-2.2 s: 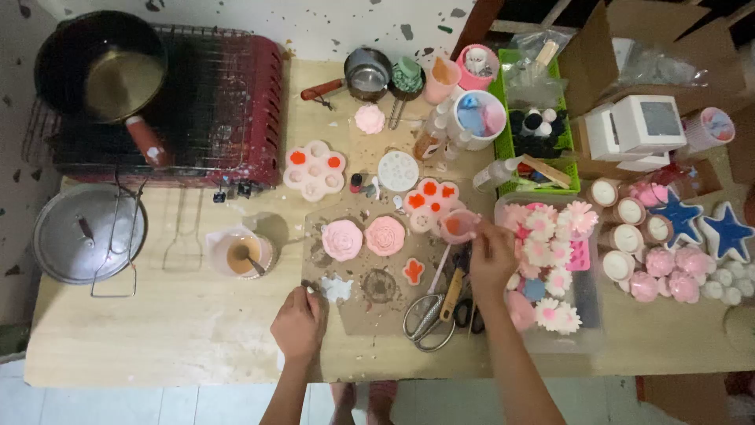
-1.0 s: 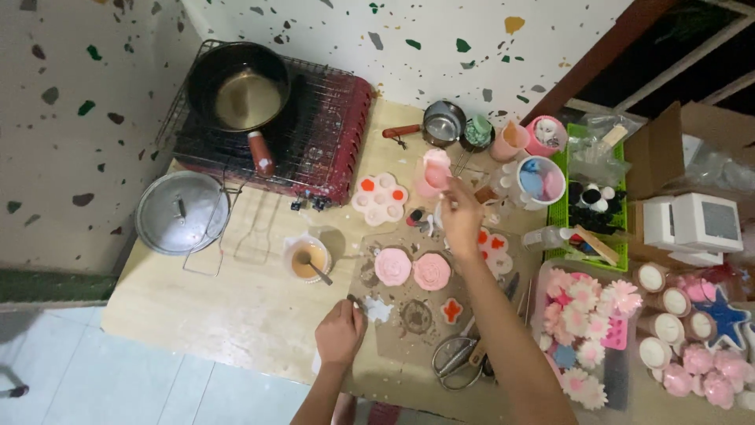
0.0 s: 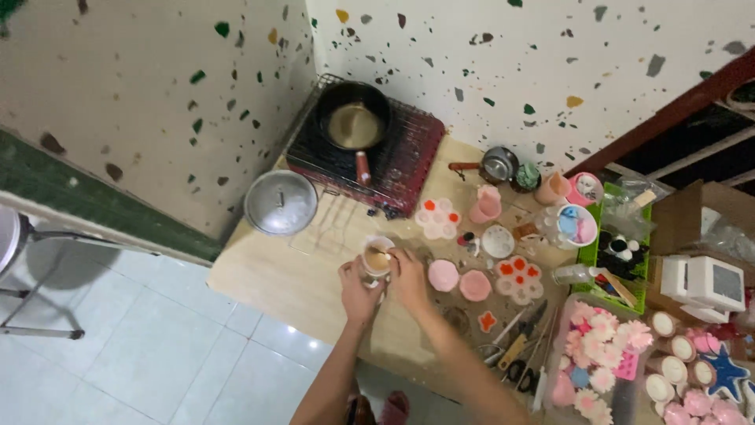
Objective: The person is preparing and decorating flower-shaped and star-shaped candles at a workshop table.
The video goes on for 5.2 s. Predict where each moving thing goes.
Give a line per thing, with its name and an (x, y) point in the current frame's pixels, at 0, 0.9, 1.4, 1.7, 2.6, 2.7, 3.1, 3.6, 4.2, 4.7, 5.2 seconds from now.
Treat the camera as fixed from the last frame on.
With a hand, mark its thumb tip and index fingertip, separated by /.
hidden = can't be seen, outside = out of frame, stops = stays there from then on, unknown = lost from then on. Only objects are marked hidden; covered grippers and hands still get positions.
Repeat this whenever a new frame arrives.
metal stirring spoon: (381, 251) (379, 254) (378, 250) (378, 252) (377, 249) (377, 253) (381, 249) (399, 247) stops
crumpled white tissue: (376, 302) (366, 236) (367, 233) (367, 232) (366, 232) (366, 229) (370, 228) (370, 295) (393, 330) (444, 332) (444, 332)
left hand: (385, 281)/(359, 256) (380, 271)/(367, 240) (380, 269)/(364, 241) (377, 270)/(366, 242) (380, 269)/(366, 242) (378, 272)/(366, 242) (381, 270)/(368, 241) (363, 277)/(374, 286) (376, 320)/(376, 325) (403, 332)/(400, 320) (499, 413)/(492, 402)
right hand: (392, 258)/(390, 251) (382, 262)/(386, 260) (382, 261)/(384, 254) (380, 266)/(382, 248) (380, 261)/(380, 252) (373, 268)/(377, 261) (384, 261)/(386, 249) (365, 309)/(373, 294) (389, 330)/(396, 327) outside outside

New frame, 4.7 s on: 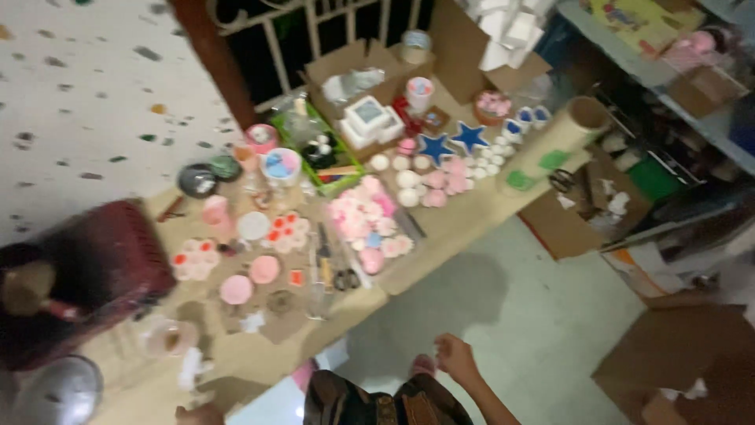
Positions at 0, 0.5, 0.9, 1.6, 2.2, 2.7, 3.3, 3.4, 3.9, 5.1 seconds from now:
roll of plastic wrap with green print: (554, 148) (554, 148) (568, 169) (483, 240) (485, 239) (482, 244) (487, 240) (491, 240) (486, 235) (481, 237)
white and pink daisy candle: (390, 248) (390, 248) (390, 248) (390, 248) (390, 248) (390, 248) (390, 248) (390, 248) (390, 248) (484, 173)
left hand: (235, 406)/(230, 399) (343, 365)/(336, 363) (432, 288)/(429, 288) (429, 263)/(420, 264) (511, 223)/(489, 204) (506, 210)/(503, 211) (507, 198)/(507, 198) (509, 194)/(508, 195) (489, 198)/(487, 194) (460, 208)/(450, 203)
right hand: (434, 354)/(432, 348) (607, 160)/(610, 149) (600, 176)/(600, 171) (527, 209)/(520, 211) (521, 210)/(516, 215) (525, 218)/(516, 221) (530, 229)/(518, 229) (528, 221)/(516, 223) (445, 217)/(437, 215) (500, 158)/(486, 157)

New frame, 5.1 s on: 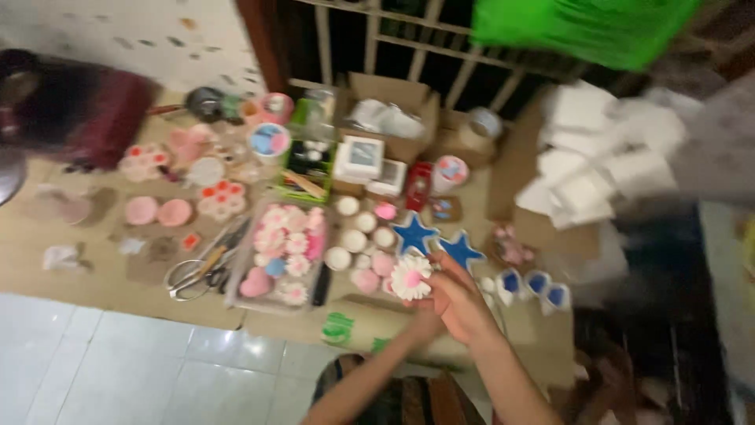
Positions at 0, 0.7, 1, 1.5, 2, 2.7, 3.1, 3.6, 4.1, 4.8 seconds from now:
roll of plastic wrap with green print: (395, 333) (424, 342) stops
white and pink daisy candle: (412, 277) (486, 312) (463, 313) (455, 316) (463, 323) (464, 323) (460, 330) (468, 334) (465, 329) (464, 317)
black-handled scissors: (531, 373) (531, 373) (531, 373) (531, 373) (531, 373) (531, 373) (526, 367) (541, 396) (528, 395) (495, 383)
left hand: (412, 290)/(411, 277) (462, 316)/(466, 312) (463, 308)/(466, 305) (465, 297)/(468, 296) (456, 302)/(463, 298) (455, 328)/(460, 317) (452, 327)/(451, 323) (462, 329)/(457, 325) (459, 326)/(458, 322) (455, 315)/(456, 309)
right hand: (429, 278)/(421, 265) (489, 306)/(487, 299) (469, 310)/(464, 298) (473, 307)/(460, 305) (462, 333)/(469, 301) (461, 335)/(457, 323) (515, 351)/(519, 349) (539, 413)/(549, 392) (535, 422)/(535, 383) (504, 412)/(501, 377)

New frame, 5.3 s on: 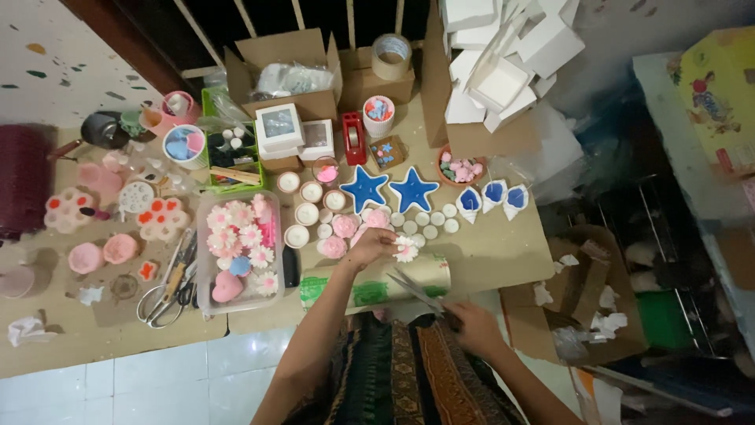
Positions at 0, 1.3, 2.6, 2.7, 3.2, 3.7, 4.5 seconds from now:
white and pink daisy candle: (406, 249) (405, 186) (372, 189) (371, 193) (379, 219) (381, 254) (364, 202)
black-handled scissors: (429, 301) (480, 257) hidden hidden hidden hidden (457, 234)
left hand: (399, 249)/(400, 241) (395, 193)/(394, 191) (350, 187)/(370, 186) (352, 190)/(371, 190) (367, 209)/(377, 215) (370, 237)/(400, 239) (363, 206)/(360, 196)
right hand: (445, 320)/(439, 295) (486, 267)/(494, 255) (399, 191)/(397, 190) (394, 194)/(393, 191) (390, 214)/(392, 204) (384, 234)/(378, 221) (380, 208)/(389, 197)

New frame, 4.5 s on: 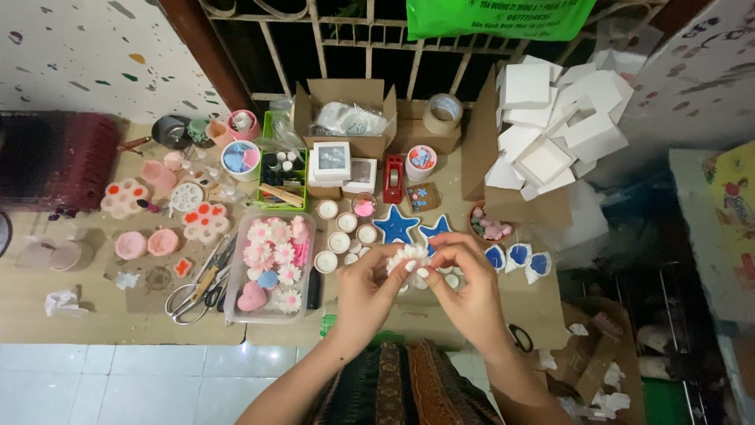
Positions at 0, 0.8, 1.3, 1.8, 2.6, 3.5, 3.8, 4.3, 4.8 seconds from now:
white and pink daisy candle: (409, 262) (414, 265) (412, 268) (422, 264) (411, 245) (411, 257) (413, 267) (420, 284) (290, 278)
left hand: (407, 265)/(405, 253) (409, 261)/(412, 250) (408, 260)/(412, 249) (418, 259)/(414, 229) (416, 255)/(403, 221) (411, 262)/(410, 246) (409, 271)/(402, 230) (393, 288)/(404, 271) (278, 277)/(273, 272)
right hand: (425, 272)/(435, 263) (423, 251)/(427, 240) (411, 259)/(401, 256) (437, 258)/(434, 246) (423, 246)/(429, 225) (418, 246)/(411, 237) (417, 259)/(399, 254) (406, 277)/(392, 281) (444, 294)/(442, 294)

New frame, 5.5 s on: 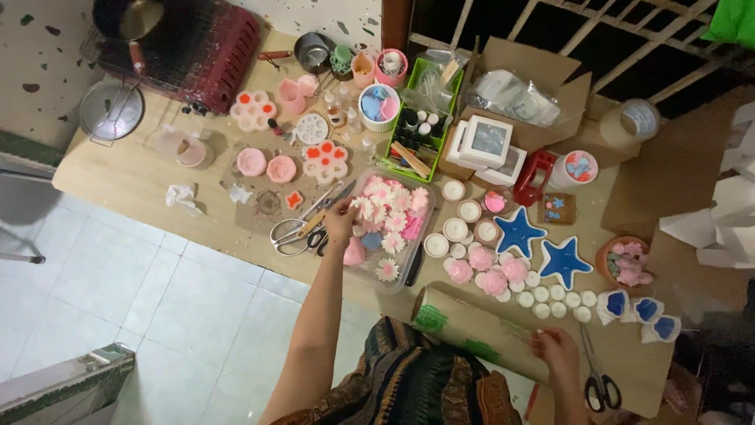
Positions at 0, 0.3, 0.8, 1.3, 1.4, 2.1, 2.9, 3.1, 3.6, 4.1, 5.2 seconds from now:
roll of plastic wrap with green print: (481, 332) (479, 333) (482, 334) (482, 337) (484, 341) (504, 349) (502, 355) stops
white and pink daisy candle: (360, 209) (361, 207) (385, 218) (387, 236) stops
left hand: (356, 204)/(355, 198) (359, 207)/(348, 195) (390, 228)/(375, 201) (412, 259)/(405, 251) (425, 291)/(414, 295) (429, 331)/(428, 316) stops
right hand: (541, 331)/(540, 330) (531, 333)/(531, 331) (536, 342)/(538, 337) (552, 349)/(569, 355) (553, 346)/(558, 351) (495, 352)/(498, 337) (466, 336)/(467, 328) (468, 326)/(471, 320) (466, 332)/(466, 326) (467, 323)/(467, 320) (461, 333)/(461, 328)

